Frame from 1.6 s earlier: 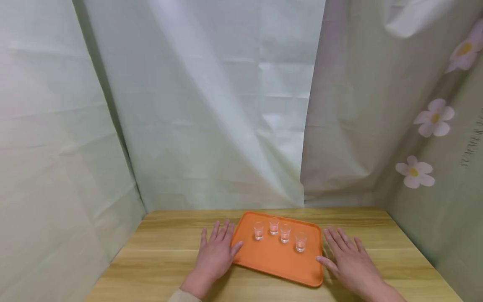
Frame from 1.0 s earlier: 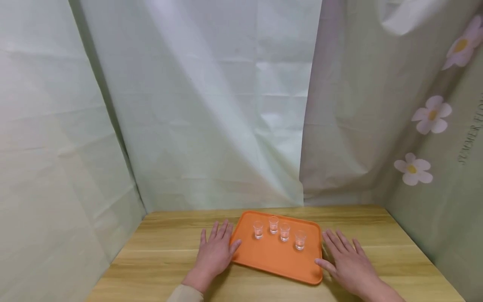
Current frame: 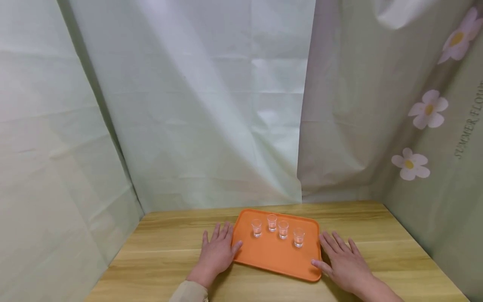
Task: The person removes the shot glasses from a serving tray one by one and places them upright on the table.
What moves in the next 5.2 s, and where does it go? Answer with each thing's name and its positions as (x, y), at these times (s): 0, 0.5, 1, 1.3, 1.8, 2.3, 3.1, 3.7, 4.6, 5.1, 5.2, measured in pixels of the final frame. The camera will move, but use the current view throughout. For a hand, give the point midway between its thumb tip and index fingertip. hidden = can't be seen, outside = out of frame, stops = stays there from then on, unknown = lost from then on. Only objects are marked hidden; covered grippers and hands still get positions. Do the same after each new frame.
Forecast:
right hand: (307, 251) (305, 254) (305, 254) (305, 253) (304, 252) (302, 251) (301, 251) (299, 244) (287, 234) stops

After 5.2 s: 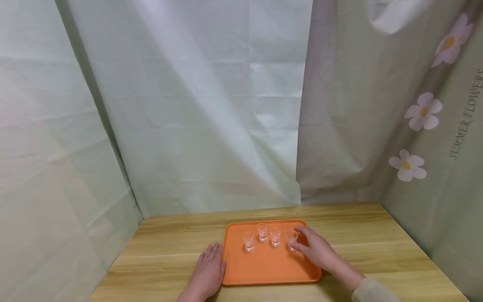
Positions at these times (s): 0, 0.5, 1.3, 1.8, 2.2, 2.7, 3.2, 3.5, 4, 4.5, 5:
clear shot glass: (292, 241) (292, 241) (292, 241) (295, 239) (302, 235) (314, 231) (323, 229) stops
right hand: (284, 237) (283, 239) (282, 242) (285, 239) (292, 234) (303, 227) (313, 225) (317, 225) (317, 225) (318, 222) (308, 217)

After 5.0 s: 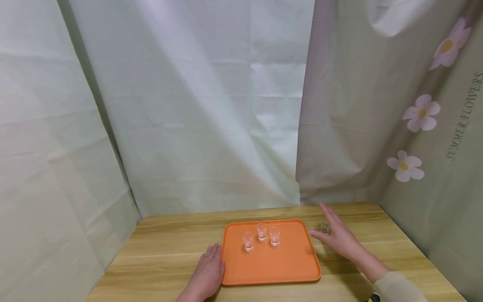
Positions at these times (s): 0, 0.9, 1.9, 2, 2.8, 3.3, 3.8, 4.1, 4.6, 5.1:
clear shot glass: (275, 237) (275, 237) (275, 237) (275, 237) (275, 237) (275, 237) (275, 238) (276, 237) (281, 234) (292, 230)
right hand: (308, 217) (278, 227) (268, 234) (268, 234) (265, 237) (266, 237) (265, 238) (266, 237) (270, 233) (281, 229)

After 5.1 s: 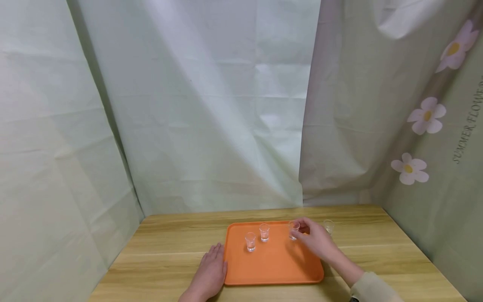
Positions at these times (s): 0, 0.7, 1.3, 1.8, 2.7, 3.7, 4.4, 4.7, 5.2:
clear shot glass: (294, 231) (308, 232) (323, 233) (335, 232) (344, 230) (340, 229) stops
right hand: (284, 230) (298, 229) (313, 230) (325, 230) (336, 227) (333, 225) (331, 219) (321, 214) (303, 216)

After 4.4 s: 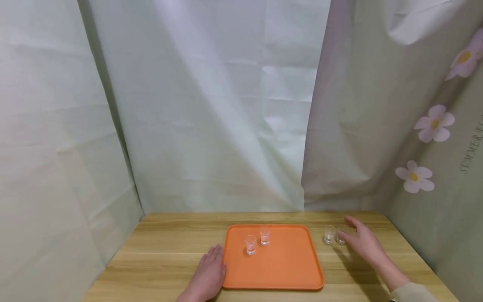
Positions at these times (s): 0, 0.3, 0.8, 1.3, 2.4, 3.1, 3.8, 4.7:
right hand: (333, 224) (323, 219) (304, 221) (291, 221) (269, 227) (259, 229) (255, 233) (254, 239)

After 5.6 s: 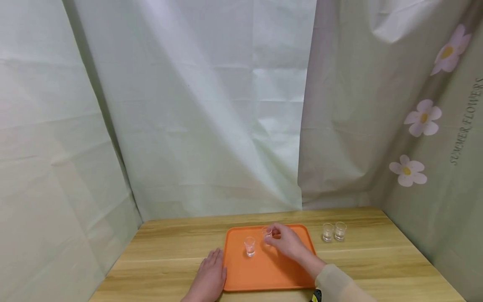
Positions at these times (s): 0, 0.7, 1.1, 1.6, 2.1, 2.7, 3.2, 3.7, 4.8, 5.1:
clear shot glass: (268, 236) (274, 234) (281, 233) (293, 233) (308, 236) (326, 242) (334, 246) stops
right hand: (258, 238) (264, 235) (270, 234) (281, 233) (296, 237) (314, 243) (322, 246) (323, 250) (324, 248) (325, 246)

